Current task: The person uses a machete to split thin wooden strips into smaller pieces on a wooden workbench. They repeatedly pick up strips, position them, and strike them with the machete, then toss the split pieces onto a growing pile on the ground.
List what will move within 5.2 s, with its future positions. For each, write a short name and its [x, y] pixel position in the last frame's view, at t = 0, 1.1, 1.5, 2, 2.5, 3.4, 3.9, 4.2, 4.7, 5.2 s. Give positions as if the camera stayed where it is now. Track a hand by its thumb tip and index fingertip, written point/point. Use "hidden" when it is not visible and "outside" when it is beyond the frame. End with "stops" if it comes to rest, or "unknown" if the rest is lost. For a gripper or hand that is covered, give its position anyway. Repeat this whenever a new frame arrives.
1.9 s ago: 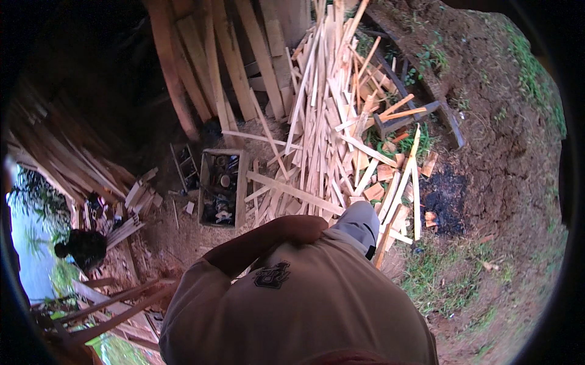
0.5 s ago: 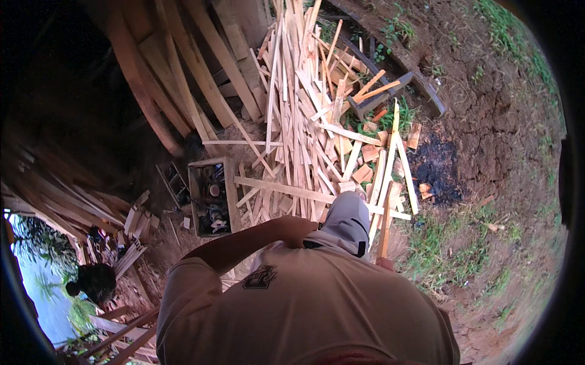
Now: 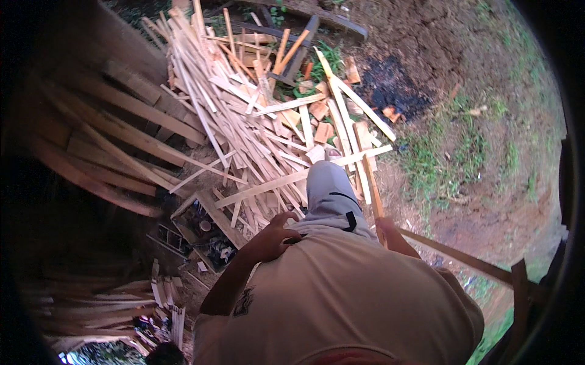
short thin wooden stick: [374, 190] [370, 203] [374, 203] [378, 192] [314, 144] [285, 127] stops
long flat wooden plank with tapered end: [300, 175] [300, 175] [300, 175] [300, 175] [300, 175] [293, 178] [310, 165] [294, 168] [268, 215] [298, 236]
left hand: [292, 246]/[299, 240] [283, 231]/[286, 230] [281, 228]/[283, 225] [252, 232]/[249, 234] [279, 282]/[279, 287] [308, 308]/[310, 312] [284, 269]/[285, 272] [236, 208]/[244, 207] [217, 230]/[223, 222] [252, 256]/[253, 244]
right hand: [376, 221]/[379, 224] [364, 235]/[367, 239] [372, 237]/[374, 241] [383, 214]/[387, 216] [342, 150]/[348, 148] [320, 177]/[314, 168] [352, 161]/[350, 154] [368, 145]/[364, 132] [361, 156]/[355, 147] [371, 168]/[368, 163]

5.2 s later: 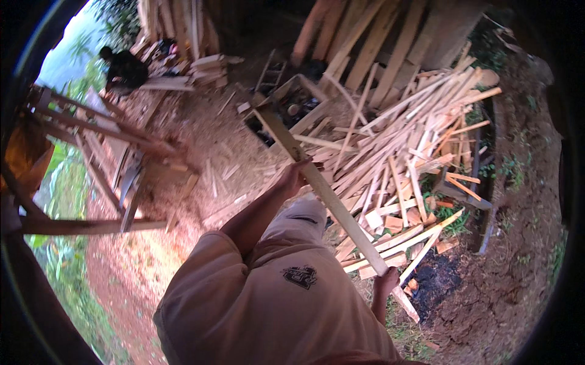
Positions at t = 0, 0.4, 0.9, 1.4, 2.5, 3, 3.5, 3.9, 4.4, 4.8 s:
long flat wooden plank with tapered end: [336, 208] [306, 218] [233, 162] [188, 129] [248, 78] [183, 29] [100, 125] [67, 195] [117, 222] [124, 223]
left hand: [309, 160]/[316, 161] [279, 184]/[286, 187] [164, 152]/[175, 147] [131, 155]/[130, 154] [187, 156]/[183, 154] [165, 69]/[139, 73] [118, 124]/[116, 134] [98, 182]/[84, 198] [131, 219]/[126, 225] [136, 220]/[130, 226]
right hand: [383, 275]/[388, 271] [374, 280]/[379, 276] [354, 199]/[358, 191] [297, 120]/[296, 101] [293, 83]/[293, 67] [186, 88]/[187, 92] [156, 139]/[152, 146] [187, 116]/[183, 113] [292, 139]/[297, 139] [275, 134]/[281, 132]

